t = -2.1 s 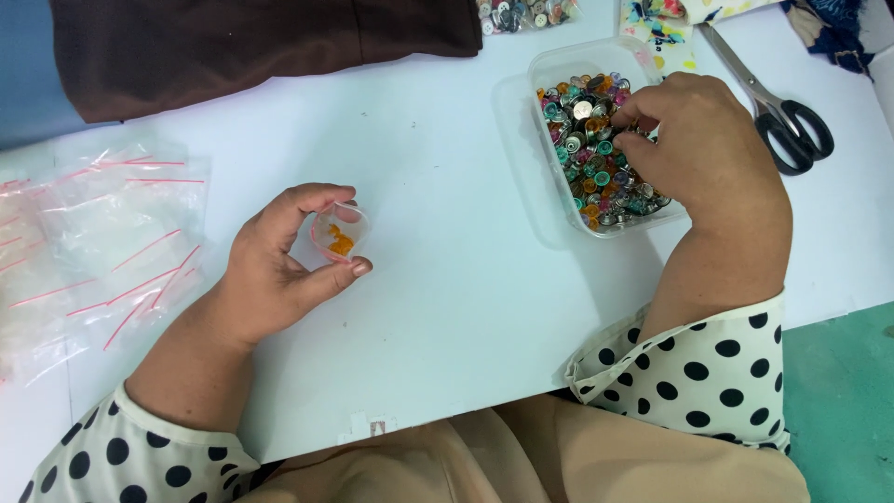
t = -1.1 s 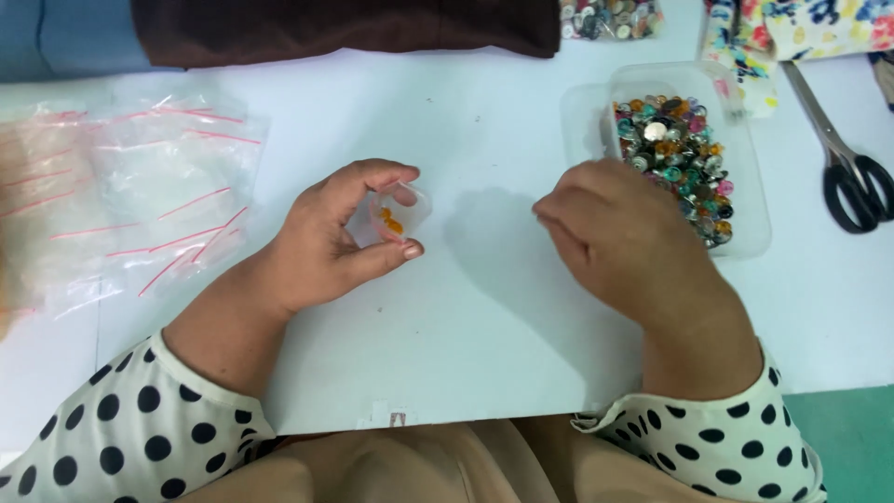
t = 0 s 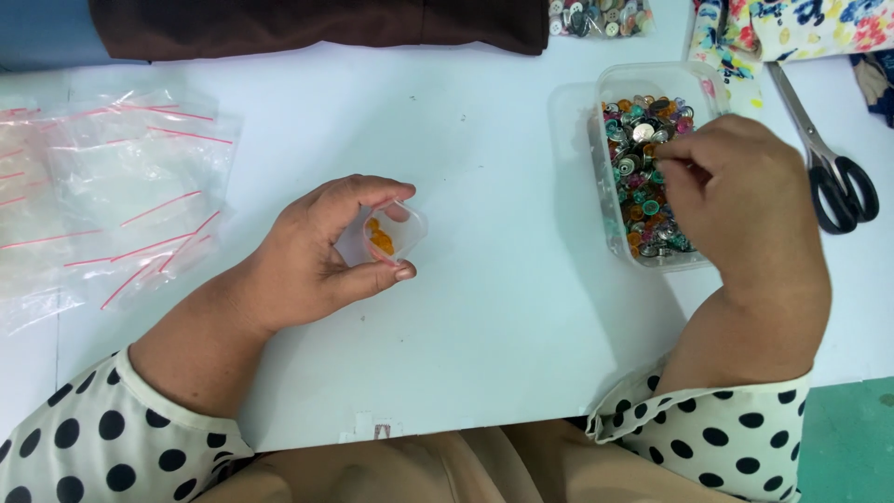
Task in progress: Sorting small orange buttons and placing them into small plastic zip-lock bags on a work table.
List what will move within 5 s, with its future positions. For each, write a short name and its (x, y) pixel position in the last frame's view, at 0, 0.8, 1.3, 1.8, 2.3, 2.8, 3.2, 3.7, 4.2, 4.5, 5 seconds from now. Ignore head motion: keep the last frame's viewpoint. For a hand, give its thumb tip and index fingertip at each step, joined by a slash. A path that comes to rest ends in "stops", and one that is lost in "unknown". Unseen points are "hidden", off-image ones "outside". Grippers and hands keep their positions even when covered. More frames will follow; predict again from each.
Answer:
small zip-lock bag of orange buttons: (387, 233) (372, 237) (253, 208) (300, 220) (391, 144) (376, 152) (400, 167) (387, 147) (399, 157) (404, 174) (412, 189)
left hand: (407, 271)/(405, 195) (399, 271)/(401, 195) (238, 163)/(310, 111) (273, 181)/(341, 138) (384, 208)/(390, 183) (386, 202)/(381, 191) (387, 211)/(385, 199) (375, 192)/(379, 191) (376, 201)/(389, 174) (382, 206)/(384, 203) (384, 197)/(392, 194)
right hand: (674, 166)/(663, 151) (603, 184)/(598, 168) (676, 145)/(676, 128) (372, 251)/(359, 211) (413, 197)/(425, 196) (413, 183)/(411, 175) (410, 204)/(417, 176) (424, 178)/(418, 152) (419, 191)/(427, 159) (425, 197)/(435, 162) (429, 185)/(439, 175)

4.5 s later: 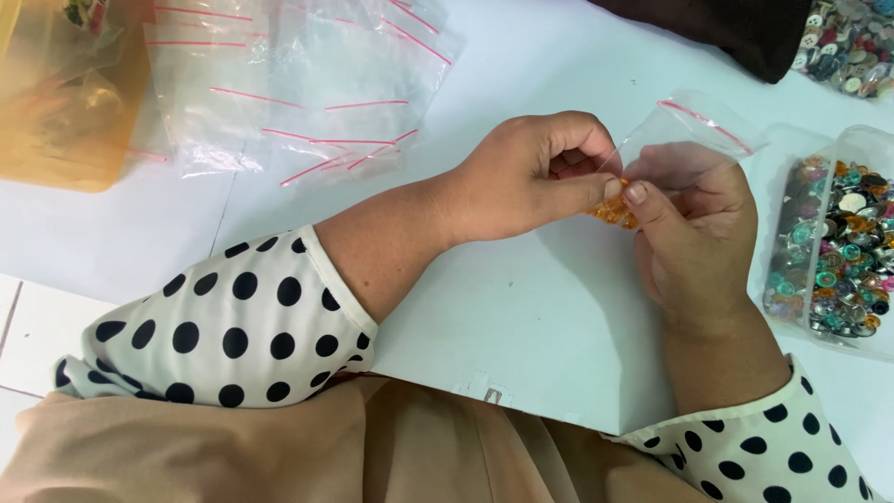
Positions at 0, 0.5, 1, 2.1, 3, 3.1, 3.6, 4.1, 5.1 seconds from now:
small zip-lock bag of orange buttons: (659, 163) (641, 179) (615, 190) (582, 227) outside hidden outside hidden hidden
left hand: (613, 186)/(610, 184) (600, 176)/(611, 176) (588, 165)/(601, 164) (583, 188)/(585, 188) outside unknown
right hand: (632, 190)/(657, 158) (631, 178)/(646, 172) (634, 187)/(655, 168) (646, 183)/(652, 183) outside outside (266, 196)/(259, 191) (476, 275)/(479, 268) outside/(882, 220)

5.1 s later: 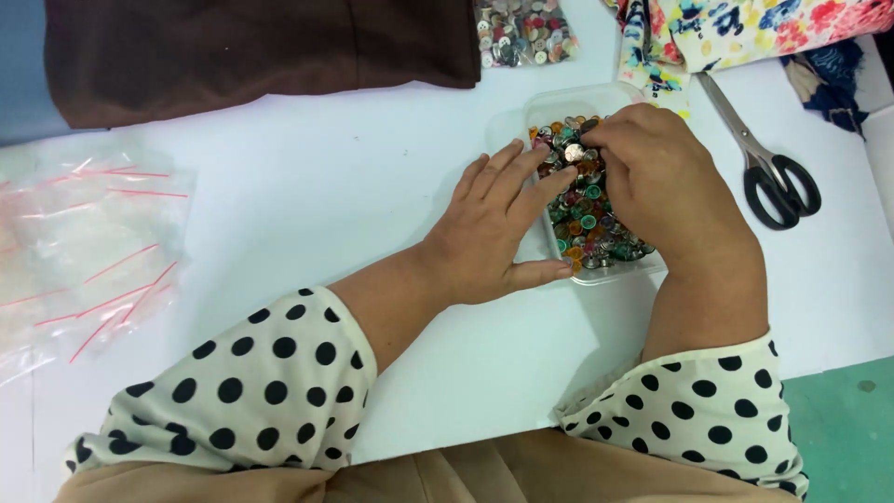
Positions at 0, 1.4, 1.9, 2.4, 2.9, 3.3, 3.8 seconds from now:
left hand: (568, 270)/(566, 175) (476, 349)/(477, 320) (475, 348)/(479, 320) (477, 343)/(482, 317) (581, 196)/(574, 213) (538, 204)/(540, 216) (437, 270)/(442, 305)
right hand: (616, 148)/(588, 135) (543, 209)/(536, 152) (609, 164)/(600, 149) (565, 214)/(577, 218) (589, 198)/(591, 198) (611, 185)/(630, 191) (534, 244)/(524, 255)

